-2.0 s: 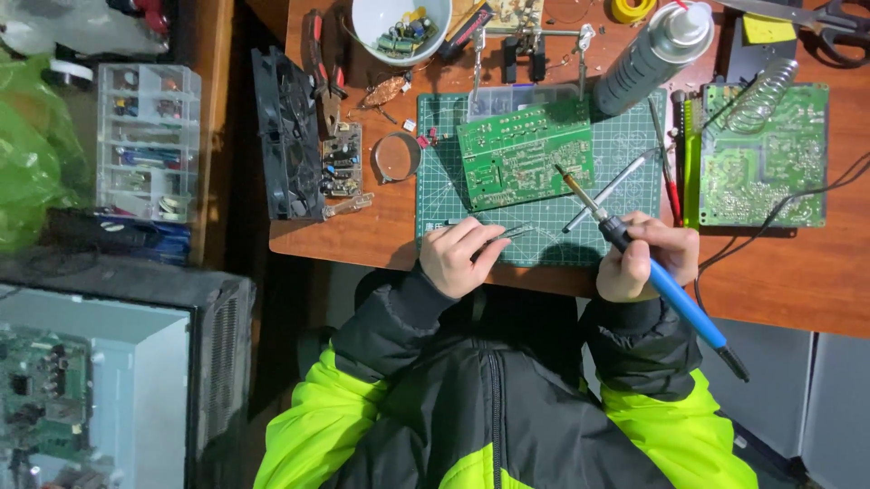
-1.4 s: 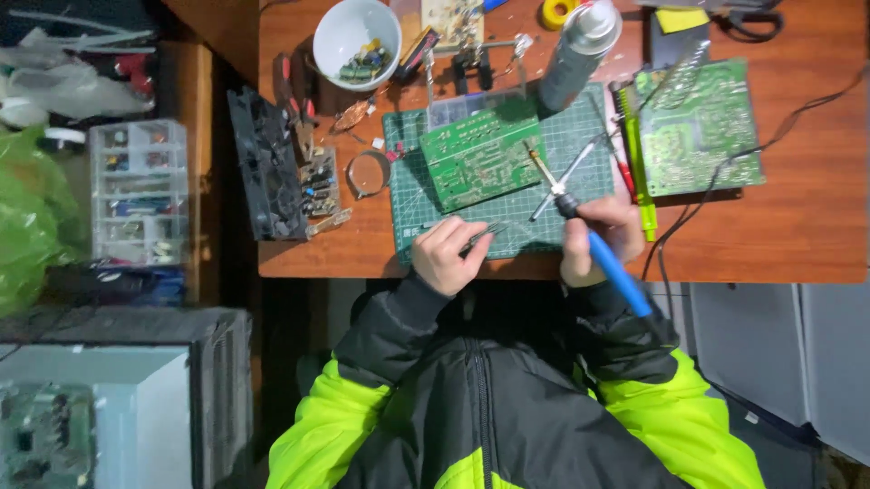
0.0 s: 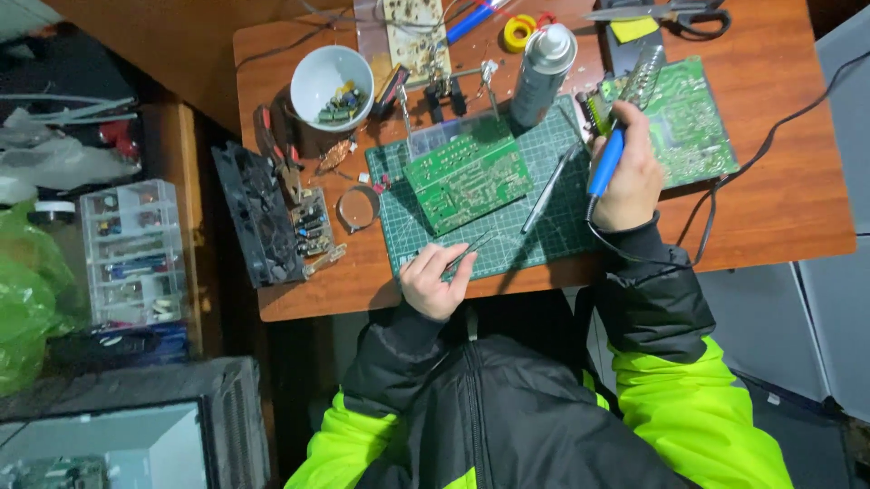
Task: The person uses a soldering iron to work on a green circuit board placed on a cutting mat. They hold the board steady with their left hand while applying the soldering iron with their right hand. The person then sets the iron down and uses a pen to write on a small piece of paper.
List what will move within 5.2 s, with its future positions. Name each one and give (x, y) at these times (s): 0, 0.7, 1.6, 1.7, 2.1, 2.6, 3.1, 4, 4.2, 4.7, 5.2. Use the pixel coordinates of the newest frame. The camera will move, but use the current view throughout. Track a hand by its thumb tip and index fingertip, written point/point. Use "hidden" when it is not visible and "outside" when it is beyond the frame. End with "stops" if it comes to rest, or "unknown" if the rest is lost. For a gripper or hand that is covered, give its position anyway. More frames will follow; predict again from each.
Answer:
black tweezers: (464, 253) (461, 254) (393, 241) (392, 242) stops
silver pen-style craft knife: (548, 190) (548, 190) (545, 194) (539, 189) (544, 209) (544, 232) (510, 270) (498, 278) stops
short thin wire: (502, 239) (502, 239) (460, 245) (456, 246) (439, 248) (467, 243) (465, 238) (465, 241) hidden hidden hidden
left hand: (473, 254)/(466, 249) (471, 254)/(465, 249) (403, 242)/(399, 241) (405, 242)/(399, 240) (430, 251)/(423, 255) (457, 248)/(454, 247) (458, 245)/(456, 241) (463, 243)/(457, 241) (463, 244)/(459, 241) (463, 242)/(460, 243) (462, 243)/(460, 249)
right hand: (606, 136)/(617, 105) (565, 201)/(621, 167) (539, 212)/(546, 209) (538, 206)/(550, 202) (543, 210)/(554, 214) (545, 235)/(536, 227) (502, 260)/(496, 260) (484, 264)/(489, 265) (486, 268)/(490, 270) stops

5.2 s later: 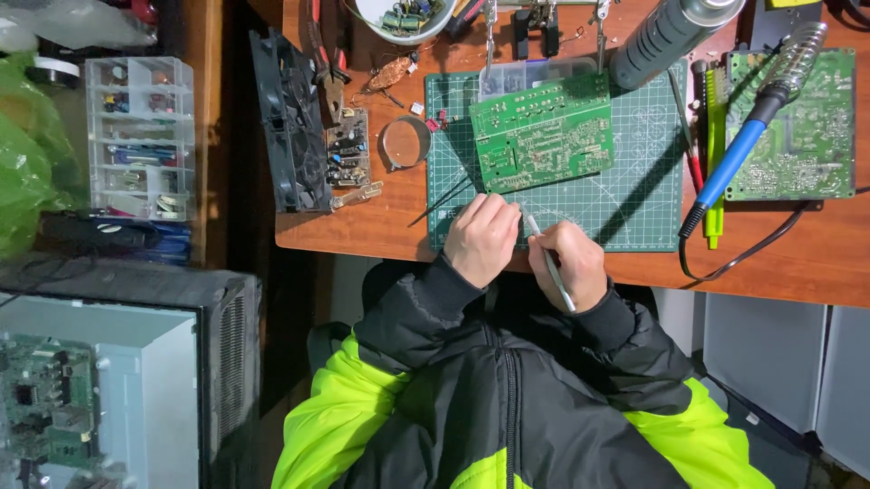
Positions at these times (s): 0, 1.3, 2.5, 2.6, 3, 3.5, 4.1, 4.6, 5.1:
silver pen-style craft knife: (548, 259) (550, 266) (568, 267) (573, 265) (557, 261) (561, 259) (559, 264) (557, 266) (550, 268)
right hand: (534, 240)/(540, 249) (538, 249)/(546, 259) (558, 241)/(561, 249) (560, 242)/(562, 247) (546, 246)/(550, 248) (549, 242)/(555, 246) (547, 243)/(551, 248) (542, 246)/(551, 259) (535, 250)/(544, 257)

